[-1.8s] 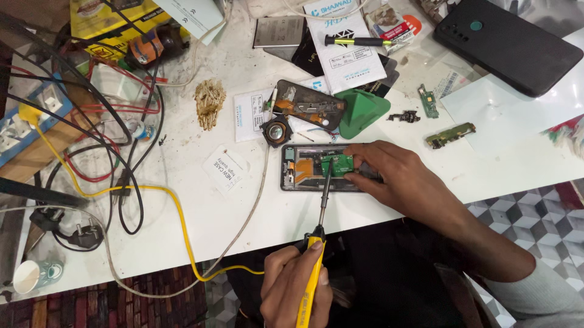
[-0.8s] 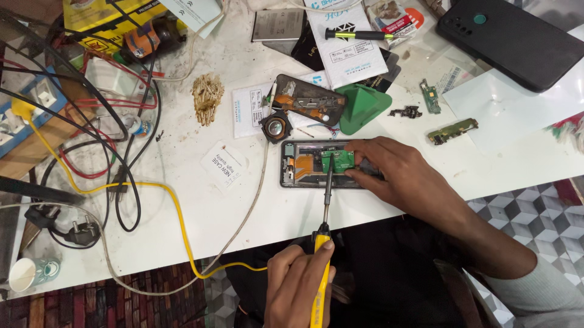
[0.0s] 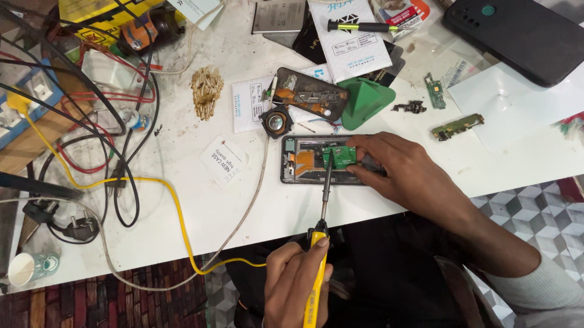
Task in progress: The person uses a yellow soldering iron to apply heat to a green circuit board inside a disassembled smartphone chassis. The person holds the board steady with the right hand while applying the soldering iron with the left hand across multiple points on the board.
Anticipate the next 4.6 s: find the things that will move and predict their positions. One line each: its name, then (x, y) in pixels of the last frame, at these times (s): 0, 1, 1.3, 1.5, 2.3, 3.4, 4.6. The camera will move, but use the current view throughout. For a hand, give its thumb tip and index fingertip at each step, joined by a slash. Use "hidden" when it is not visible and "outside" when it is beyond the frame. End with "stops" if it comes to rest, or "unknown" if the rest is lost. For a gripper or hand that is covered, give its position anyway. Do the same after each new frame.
yellow soldering iron: (318, 249) (313, 248) (299, 250) (298, 253) (298, 271) (316, 258) (315, 258)
left hand: (329, 262)/(323, 239) (325, 256)/(315, 233) (308, 259)/(299, 237) (305, 263)/(297, 242) (306, 278)/(277, 267) (324, 257)/(314, 250) (324, 260)/(315, 252)

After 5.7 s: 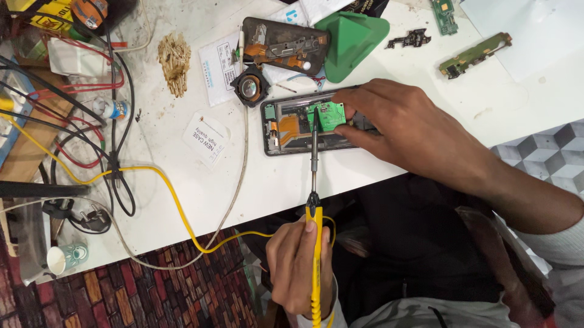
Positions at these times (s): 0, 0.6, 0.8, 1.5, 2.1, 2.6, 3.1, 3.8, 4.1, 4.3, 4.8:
yellow soldering iron: (314, 224) (298, 224) (298, 223) (299, 224) (303, 224) (299, 226) (298, 224) (292, 222) (290, 222) (290, 221) (284, 220)
left hand: (327, 225)/(310, 219) (302, 228)/(286, 220) (303, 225)/(284, 217) (304, 226)/(286, 218) (309, 225)/(290, 220) (309, 233)/(289, 217) (312, 236)/(289, 219) (303, 234)/(283, 213) (299, 235)/(279, 214) (300, 233)/(279, 214) (291, 230)/(272, 212)

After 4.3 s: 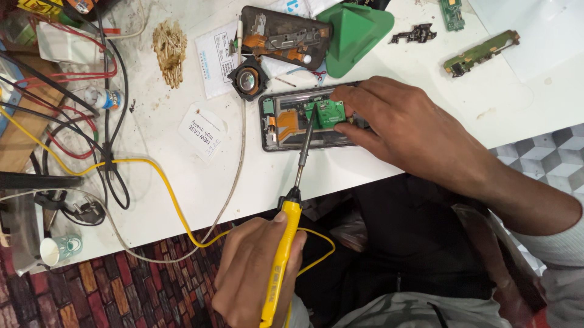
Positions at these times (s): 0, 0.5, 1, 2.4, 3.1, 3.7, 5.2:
yellow soldering iron: (289, 219) (284, 217) (204, 223) (136, 140) (129, 134) (133, 134) (276, 225)
left hand: (300, 231)/(279, 212) (291, 227)/(271, 209) (205, 228)/(184, 217) (130, 138)/(134, 132) (138, 137)/(122, 127) (140, 138)/(129, 128) (279, 228)/(263, 217)

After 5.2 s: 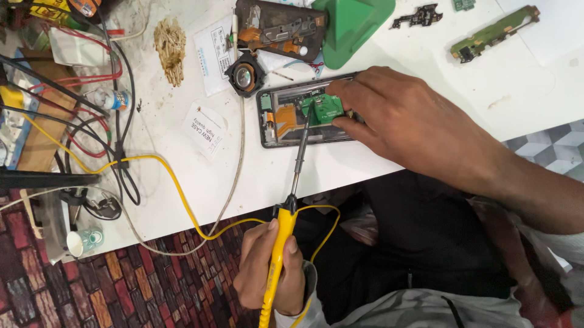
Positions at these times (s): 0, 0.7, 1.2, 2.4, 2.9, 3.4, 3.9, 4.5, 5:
left hand: (288, 228)/(272, 217) (289, 225)/(272, 215) (300, 233)/(279, 219) (296, 233)/(277, 220) (297, 229)/(276, 217) (298, 232)/(277, 219) stops

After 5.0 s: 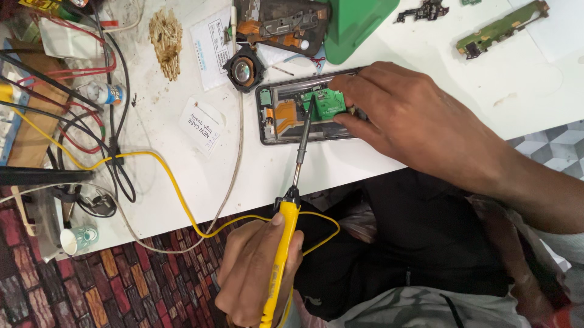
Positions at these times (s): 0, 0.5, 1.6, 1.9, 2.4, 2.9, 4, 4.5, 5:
yellow soldering iron: (288, 219) (284, 219) (290, 219) (289, 218) (276, 220) (284, 224) (281, 208) (288, 207) (297, 208)
green circuit board: (325, 104) (326, 105) (325, 104) (326, 104) (325, 104) (316, 112) stops
left hand: (299, 230)/(277, 216) (294, 228)/(273, 219) (302, 225)/(279, 215) (299, 219)/(275, 213) (286, 228)/(265, 219) (288, 230)/(270, 217) (277, 214)/(273, 199) (289, 213)/(277, 199) (305, 212)/(284, 204)
right hand: (340, 126)/(338, 82) (341, 127)/(340, 83) (342, 127)/(340, 83) (342, 128)/(340, 84) (341, 125)/(339, 83) (333, 133)/(327, 94) stops

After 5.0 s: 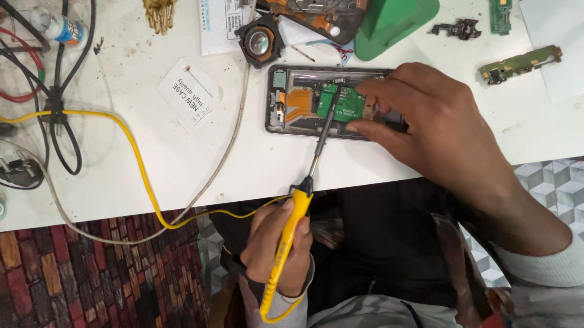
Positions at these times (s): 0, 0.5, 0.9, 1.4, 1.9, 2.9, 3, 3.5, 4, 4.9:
yellow soldering iron: (297, 204) (310, 208) (308, 207) (301, 206) (291, 202) (268, 199) (266, 200) (276, 196) (276, 195) (294, 201)
left hand: (305, 210)/(284, 198) (318, 213)/(300, 204) (315, 213)/(296, 202) (307, 212)/(288, 199) (291, 209)/(281, 192) (256, 202)/(271, 186) (252, 203)/(268, 188) (263, 199)/(274, 182) (265, 198)/(273, 181) (298, 212)/(283, 193)

